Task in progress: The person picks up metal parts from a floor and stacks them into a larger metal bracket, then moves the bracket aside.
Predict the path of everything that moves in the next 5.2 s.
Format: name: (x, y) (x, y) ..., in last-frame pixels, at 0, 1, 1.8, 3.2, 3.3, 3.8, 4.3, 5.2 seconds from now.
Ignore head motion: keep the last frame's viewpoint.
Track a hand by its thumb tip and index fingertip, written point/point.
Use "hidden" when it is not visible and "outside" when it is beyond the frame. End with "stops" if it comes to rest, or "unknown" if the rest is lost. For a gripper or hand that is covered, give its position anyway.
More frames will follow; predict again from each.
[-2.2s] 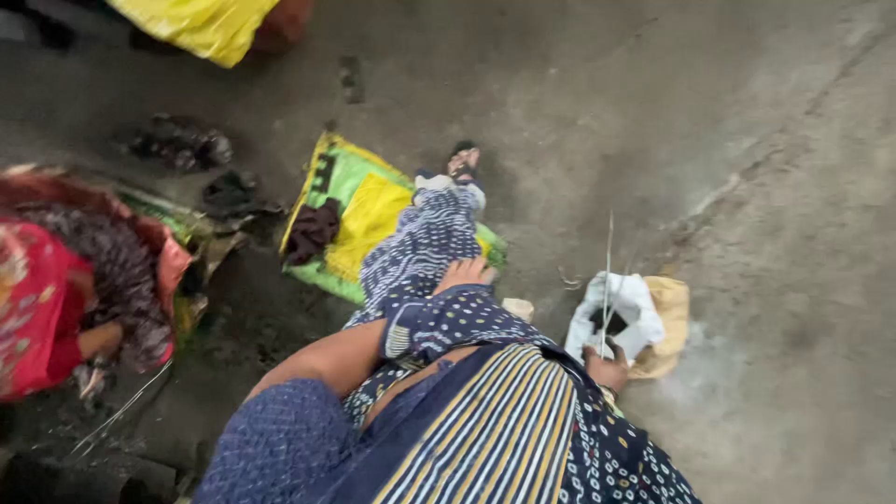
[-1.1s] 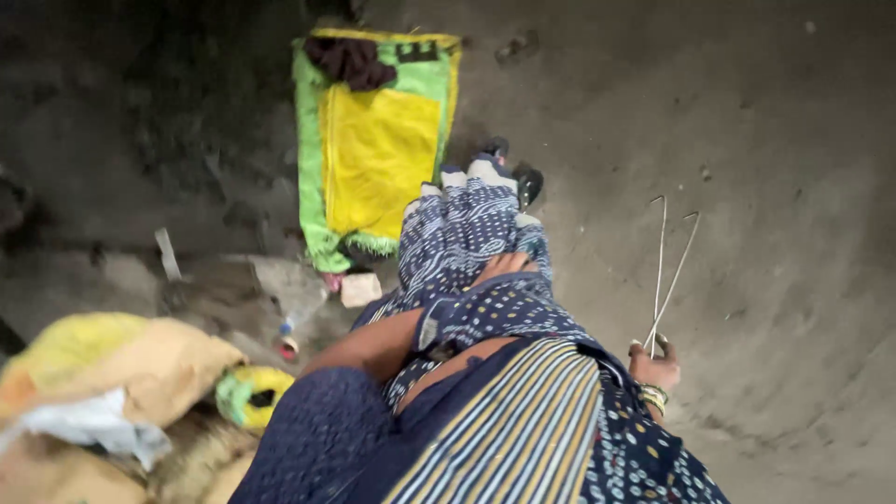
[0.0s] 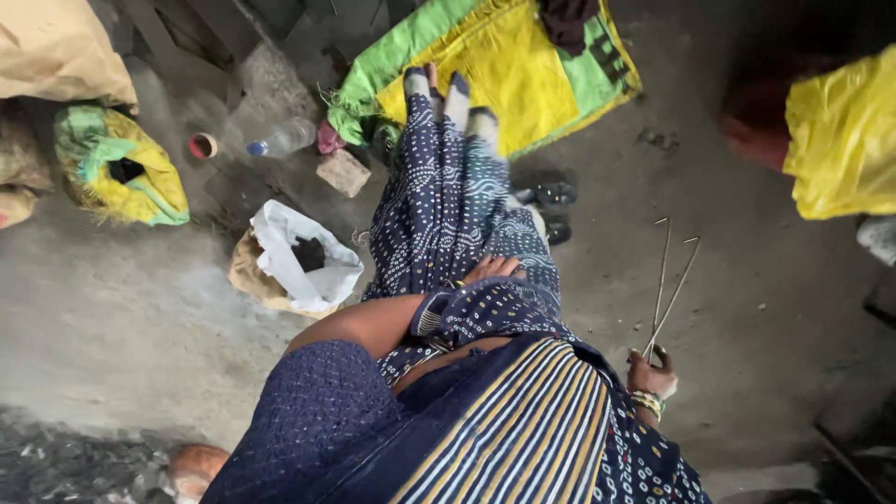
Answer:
pair of thin hooked metal rods: (668, 294) outside outside outside outside outside outside outside
left hand: (518, 299)/(524, 276) (519, 143)/(516, 127) (477, 64)/(474, 54) (416, 27)/(428, 11) (411, 40)/(421, 19) outside outside outside
right hand: (636, 350)/(654, 345) (628, 59)/(637, 29) outside outside outside outside outside outside

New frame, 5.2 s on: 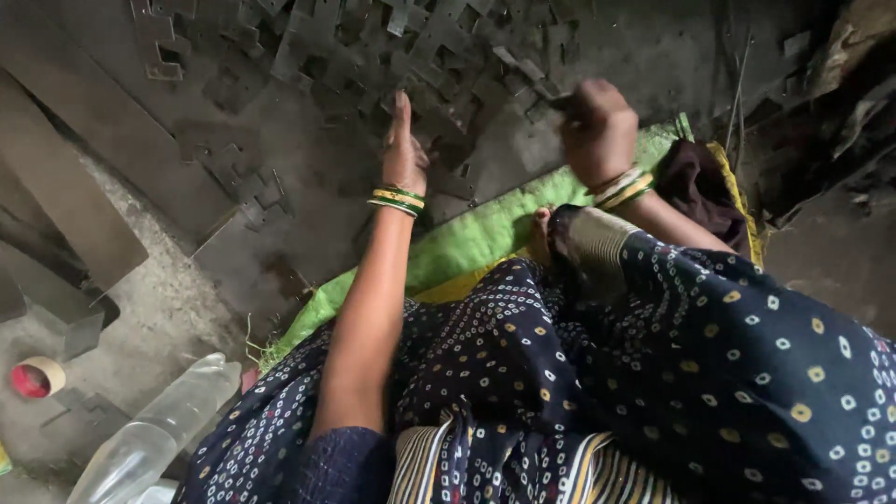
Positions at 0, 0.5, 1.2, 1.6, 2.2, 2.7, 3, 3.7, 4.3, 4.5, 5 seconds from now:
stack of notched metal hinge plates: (431, 137) (445, 131) (464, 146) (437, 127) (433, 137) (442, 127) (417, 131) (425, 121) (312, 132) (296, 137) (340, 140)
left hand: (400, 110)/(407, 101) (446, 122)/(432, 104) (470, 142)/(452, 122) (437, 130)/(439, 103) (437, 137)/(433, 111) (422, 126)/(409, 107) (393, 116)/(408, 101) (376, 105)/(399, 88) (216, 145)/(236, 113) (190, 159)/(211, 112) (242, 141)/(261, 112)
right hand: (557, 123)/(565, 107) (565, 112)/(581, 77) (576, 72)/(571, 40) (610, 90)/(608, 58) (601, 78)/(620, 14) (563, 87)/(550, 71) (526, 115)/(509, 90) (513, 113)/(510, 72) (524, 178)/(505, 156) (540, 144)/(527, 125) (479, 173)/(445, 165)

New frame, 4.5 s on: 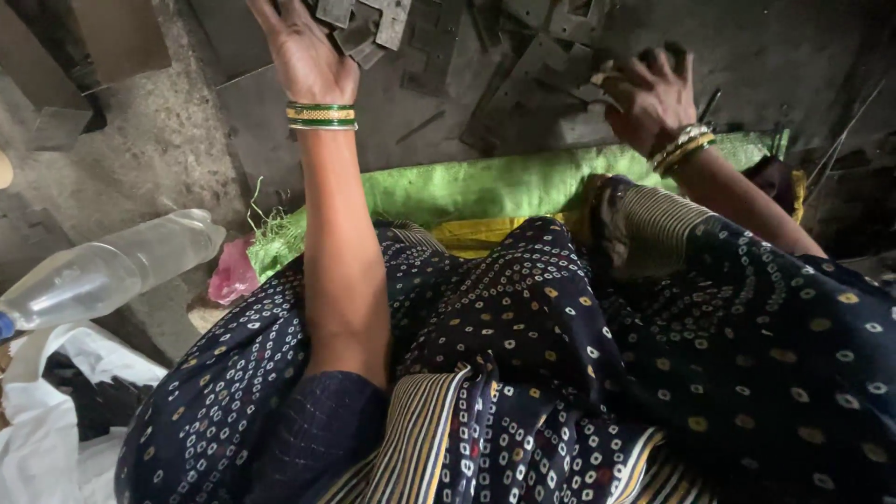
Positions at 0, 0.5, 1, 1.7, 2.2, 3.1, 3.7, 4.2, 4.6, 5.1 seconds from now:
stack of notched metal hinge plates: (364, 20) (412, 37) (385, 34) (352, 50) (391, 55) (509, 79) (505, 57) (496, 52) (482, 54) (107, 140)
left hand: (246, 2)/outside outside (281, 18)/outside (271, 50)/(325, 11) (328, 40)/(381, 21) (490, 66)/(490, 48) (503, 63)/(490, 43) (504, 50)/(497, 28) (502, 55)/(481, 22) (163, 99)/(111, 63)
right hand: (612, 108)/(606, 84) (542, 121)/(510, 102) (543, 123)/(524, 92) outside outside (555, 14)/outside (550, 77)/(557, 50) (787, 76)/(811, 39) (703, 30)/outside (545, 19)/outside

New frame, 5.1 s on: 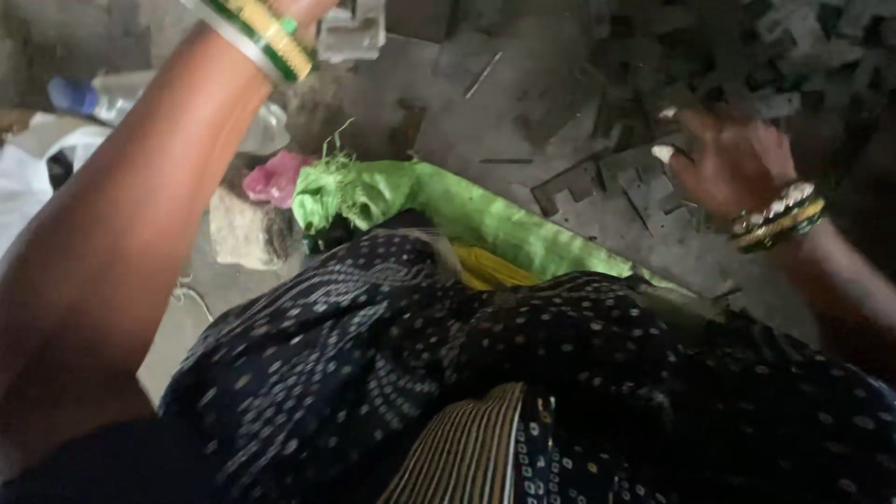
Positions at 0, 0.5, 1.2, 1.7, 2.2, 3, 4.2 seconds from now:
stack of notched metal hinge plates: (350, 25) (252, 182) (302, 162) (351, 133) (385, 132) (422, 120) (219, 228)
left hand: (412, 30)/outside (275, 197)/(250, 167) (314, 155)/(305, 143) (353, 122)/(352, 114) (337, 115)/(352, 96) (391, 102)/(432, 106) (204, 223)/(209, 223)
right hand: (664, 160)/(676, 116) (474, 55)/(461, 42) (428, 112)/(411, 95) (467, 108)/(452, 94) (461, 84)/(471, 64) (571, 87)/(559, 81) (501, 124)/(495, 105)

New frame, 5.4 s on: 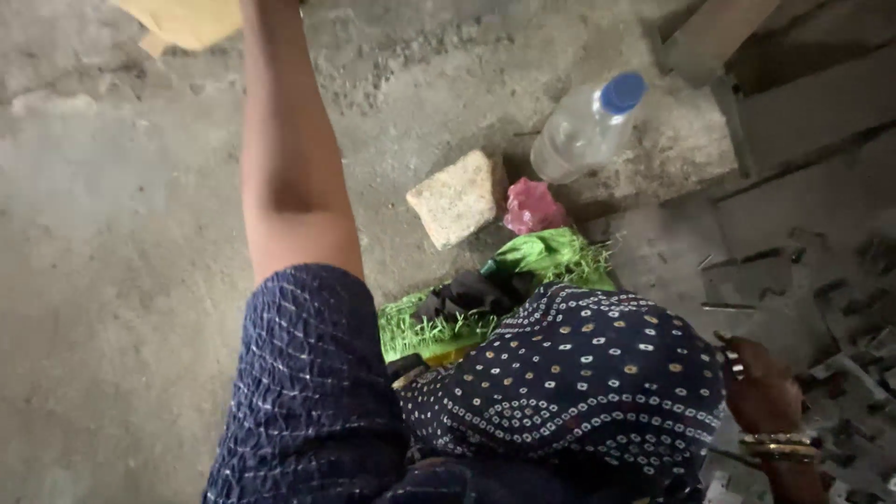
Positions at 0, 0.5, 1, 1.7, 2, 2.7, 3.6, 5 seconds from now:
stack of notched metal hinge plates: hidden hidden hidden hidden hidden hidden (785, 357) (763, 386)
right hand: (723, 366)/(731, 340) (797, 369)/(801, 343) outside (718, 488)/(726, 467) (719, 483)/(722, 474) (738, 478)/(739, 477) outside (772, 474)/(780, 460)

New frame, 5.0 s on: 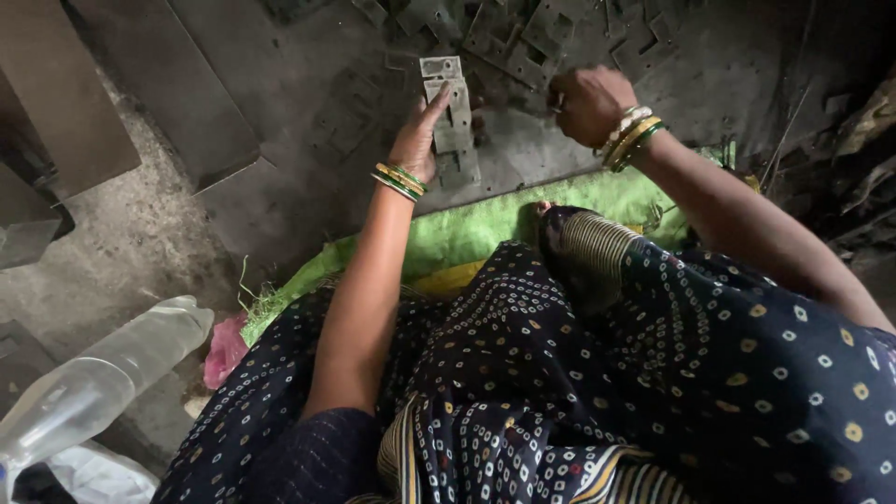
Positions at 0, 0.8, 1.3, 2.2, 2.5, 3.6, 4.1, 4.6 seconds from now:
stack of notched metal hinge plates: (451, 120) (448, 120) (450, 119) (412, 113) (398, 116) (400, 104) (426, 103) (434, 99)
left hand: (443, 92)/(449, 79) (410, 80)/(421, 70) (410, 86)/(420, 77) (378, 91)/(396, 78) (359, 89)/(396, 77) (323, 76)/(354, 59) (359, 59)/(376, 46) (360, 62)/(411, 59)
right hand: (561, 116)/(549, 96) (564, 2)/outside (519, 47)/outside (512, 77)/(492, 39) (512, 75)/(496, 37) (461, 31)/outside outside outside

